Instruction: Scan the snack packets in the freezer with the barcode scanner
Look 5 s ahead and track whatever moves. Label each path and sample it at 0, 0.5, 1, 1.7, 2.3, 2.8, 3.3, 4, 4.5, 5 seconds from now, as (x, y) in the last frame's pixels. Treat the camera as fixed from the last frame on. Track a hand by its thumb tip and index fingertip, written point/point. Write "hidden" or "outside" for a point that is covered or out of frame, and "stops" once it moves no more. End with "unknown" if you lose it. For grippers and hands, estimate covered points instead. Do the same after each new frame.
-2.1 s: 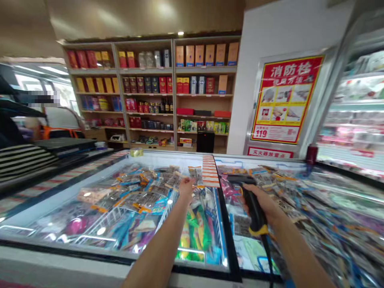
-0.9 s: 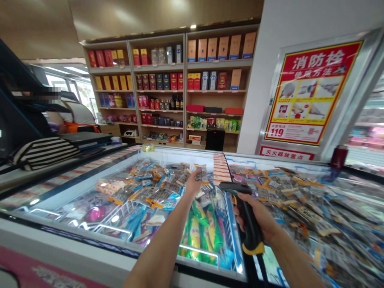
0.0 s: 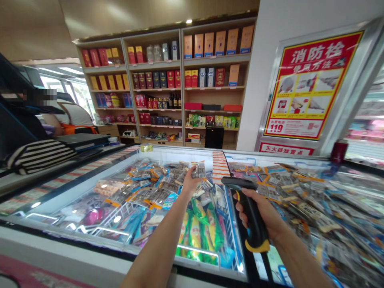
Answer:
black and yellow barcode scanner: (250, 211) (236, 194) (186, 177) (183, 182) (189, 193) (194, 198) (193, 198) (140, 185) (174, 185) (179, 190)
orange-edged clear snack packet: (199, 170) (183, 172) (181, 170) (178, 166) (178, 166) (178, 166) (178, 166) hidden hidden hidden
blue-edged clear snack packet: hidden hidden hidden (251, 186) (231, 168) (234, 170) (234, 169) (212, 176) (199, 181) hidden
orange-edged clear snack packet: hidden hidden hidden hidden hidden hidden hidden (249, 186) (249, 186) (254, 177)
left hand: (201, 180)/(197, 167) (196, 176)/(196, 173) (187, 166)/(194, 172) (185, 170)/(190, 179) (196, 178)/(198, 192) (202, 186)/(203, 198) (202, 187)/(202, 198) (144, 173)/(146, 182) (182, 173)/(182, 185) (183, 177)/(188, 188)
right hand: (242, 190)/(237, 197) (232, 178)/(230, 185) (237, 184)/(243, 192) (257, 188)/(258, 187) (240, 170)/(239, 167) stops

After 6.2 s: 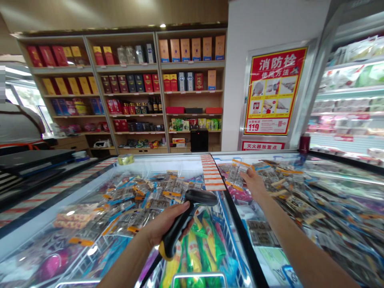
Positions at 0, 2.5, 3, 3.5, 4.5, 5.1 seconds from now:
black and yellow barcode scanner: (182, 219) (189, 218) (166, 202) (122, 208) (185, 190) (189, 204)
orange-edged clear snack packet: hidden hidden (223, 185) (188, 195) hidden (183, 186)
blue-edged clear snack packet: (260, 232) (260, 232) (260, 232) (261, 231) (264, 230) (242, 182)
left hand: (189, 200)/(193, 216) (195, 201)/(199, 212) (170, 187)/(174, 200) (129, 192)/(132, 202) (189, 177)/(193, 187) (196, 188)/(198, 204)

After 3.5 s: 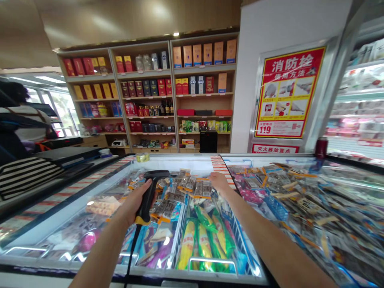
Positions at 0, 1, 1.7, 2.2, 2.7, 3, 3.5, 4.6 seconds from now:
black and yellow barcode scanner: (148, 195) (199, 184) (203, 196) (197, 193) (197, 192) (200, 194) (205, 197) (206, 203)
blue-edged clear snack packet: (269, 224) (273, 224) (253, 180) (240, 190) (244, 182) (237, 176) (251, 177) (253, 176)
left hand: (153, 182)/(155, 191) (203, 172)/(206, 182) (210, 183)/(212, 197) (203, 179)/(205, 193) (204, 180)/(205, 194) (207, 181)/(207, 195) (210, 185)/(211, 199) (215, 191)/(214, 203)
right hand: (207, 173)/(207, 174) (270, 220)/(265, 213) (255, 177)/(254, 178) (245, 182)/(251, 187) (245, 178)/(246, 178) (237, 184)/(235, 177) (253, 174)/(249, 172) (256, 173)/(255, 171)

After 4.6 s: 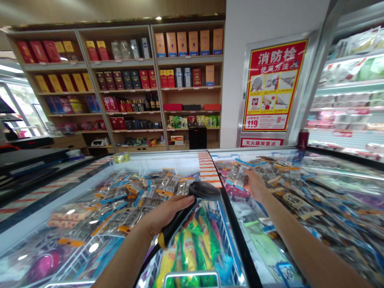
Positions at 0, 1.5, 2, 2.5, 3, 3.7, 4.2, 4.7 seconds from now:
black and yellow barcode scanner: (184, 211) (188, 211) (188, 211) (189, 213) (192, 216) (192, 212) (193, 217) (193, 216)
left hand: (194, 197)/(194, 210) (196, 192)/(200, 206) (195, 191)/(200, 206) (196, 192)/(203, 206) (200, 197)/(205, 211) (199, 193)/(204, 204) (202, 199)/(207, 210) (203, 199)/(206, 209)

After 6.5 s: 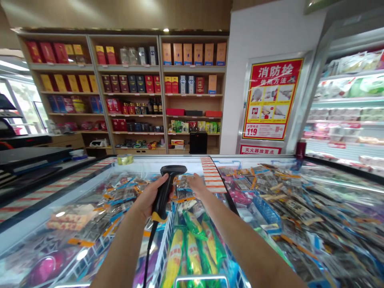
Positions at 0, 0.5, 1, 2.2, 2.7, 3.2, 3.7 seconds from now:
black and yellow barcode scanner: (164, 190) (182, 201) (183, 202) (185, 206) (195, 216) stops
blue-edged clear snack packet: hidden (243, 185) hidden (227, 193) (240, 178) stops
left hand: (169, 177)/(174, 184) (189, 185)/(192, 196) (191, 187)/(195, 197) (195, 191)/(196, 202) (207, 201)/(207, 213) stops

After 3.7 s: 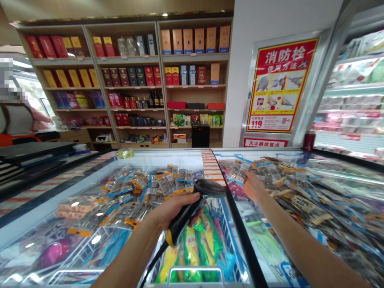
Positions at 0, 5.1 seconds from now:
right hand: (243, 170)/(242, 167) (246, 176)/(248, 174)

